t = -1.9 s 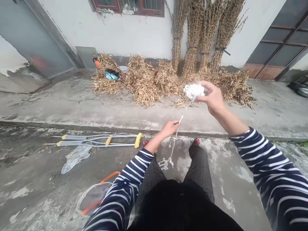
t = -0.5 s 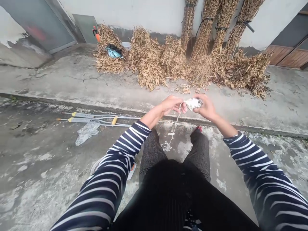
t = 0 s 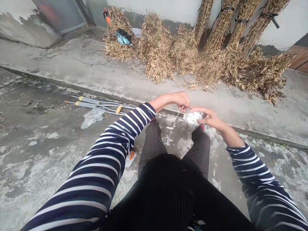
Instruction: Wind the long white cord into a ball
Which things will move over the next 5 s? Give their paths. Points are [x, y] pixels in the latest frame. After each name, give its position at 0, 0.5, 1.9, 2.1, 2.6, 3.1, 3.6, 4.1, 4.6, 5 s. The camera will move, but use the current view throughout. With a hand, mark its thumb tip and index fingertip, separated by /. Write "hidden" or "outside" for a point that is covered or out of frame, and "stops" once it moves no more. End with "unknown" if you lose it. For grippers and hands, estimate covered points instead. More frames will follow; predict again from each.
ball of white cord: [193, 118] [197, 120] [251, 115] [219, 118] [204, 125] [196, 130] [229, 111] [221, 106] [218, 99] [211, 104]
left hand: [190, 110]/[187, 110] [190, 119]/[191, 118] [175, 105]/[176, 104] [190, 113]/[192, 110] [194, 109]/[194, 113] [188, 112]/[189, 115] [182, 132]/[180, 137] [204, 118]/[205, 108] [205, 116]/[203, 120] [196, 124]/[194, 127]
right hand: [196, 122]/[190, 114] [201, 124]/[200, 114] [252, 117]/[253, 101] [225, 123]/[222, 109] [211, 129]/[208, 115] [201, 133]/[197, 121] [223, 115]/[235, 105] [221, 112]/[224, 96] [215, 103]/[225, 92] [208, 110]/[211, 99]

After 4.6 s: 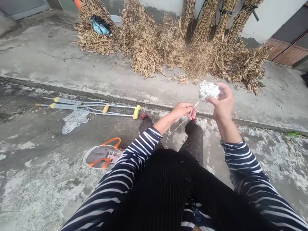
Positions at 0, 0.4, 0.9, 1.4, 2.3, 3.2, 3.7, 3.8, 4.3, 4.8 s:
ball of white cord: [209, 90] [203, 95] [187, 118] [185, 122] [204, 111] [204, 104] [203, 100] [203, 99] [172, 101] [167, 109]
left hand: [197, 108]/[196, 112] [190, 116]/[188, 119] [184, 110]/[181, 113] [183, 115]/[179, 114] [180, 117]/[180, 118] [169, 109]/[169, 111] unknown
right hand: [206, 94]/[215, 83] [200, 102]/[202, 91] [189, 123]/[185, 112] [190, 125]/[188, 116] [206, 117]/[209, 105] unknown

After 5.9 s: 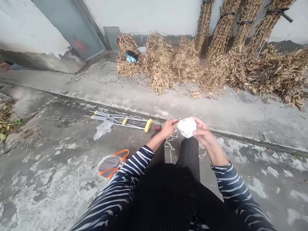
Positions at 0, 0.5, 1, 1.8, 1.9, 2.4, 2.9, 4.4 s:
ball of white cord: [187, 127] [197, 115] [186, 112] [218, 74] [231, 63] [182, 109] [193, 106] [184, 114]
left hand: [182, 125]/[183, 124] [188, 116]/[188, 119] [173, 118]/[174, 121] [166, 126]/[166, 128] [163, 117]/[162, 119] [182, 110]/[184, 105] [177, 123]/[179, 127] [181, 117]/[182, 118]
right hand: [191, 134]/[189, 120] [200, 121]/[200, 108] [190, 117]/[187, 104] [220, 85]/[232, 61] [228, 79]/[246, 47] [185, 114]/[186, 101] [195, 112]/[196, 98] [187, 118]/[187, 107]

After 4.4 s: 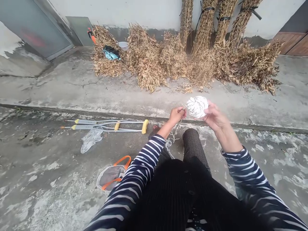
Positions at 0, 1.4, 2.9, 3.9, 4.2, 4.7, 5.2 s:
ball of white cord: [197, 107] [198, 98] hidden [206, 91] [203, 92] [189, 120] [183, 129]
left hand: [186, 111]/[186, 113] [190, 108]/[189, 100] [169, 108]/[169, 107] [184, 113]/[186, 117] [186, 120]/[187, 125] [179, 110]/[179, 115] [177, 111]/[178, 116]
right hand: [202, 111]/[198, 100] [200, 103]/[201, 89] unknown

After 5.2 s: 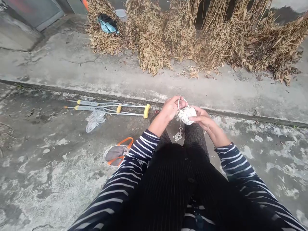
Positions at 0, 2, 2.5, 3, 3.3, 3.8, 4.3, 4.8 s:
ball of white cord: [187, 115] hidden hidden hidden hidden outside [235, 9] [237, 24]
left hand: [182, 95]/[182, 101] [171, 102]/[170, 106] outside unknown

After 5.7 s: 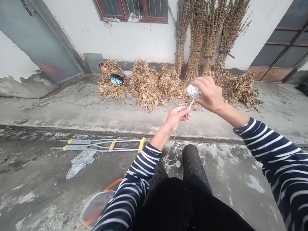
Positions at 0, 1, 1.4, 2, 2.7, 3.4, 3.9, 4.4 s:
ball of white cord: [194, 90] [202, 89] [199, 91] [203, 95] [197, 94] [198, 102] [196, 115] [203, 122]
left hand: [191, 110]/[189, 112] [183, 113]/[183, 110] [196, 116]/[194, 119] [181, 121]/[180, 127] [196, 112]/[194, 109] [187, 116]/[187, 121] [177, 96]/[182, 92] [175, 110]/[174, 114]
right hand: [197, 95]/[190, 85] [204, 93]/[200, 82] [202, 95]/[196, 85] [203, 101]/[200, 89] [200, 99]/[194, 88] [197, 106]/[196, 96] [194, 120]/[194, 109] [201, 128]/[200, 117]

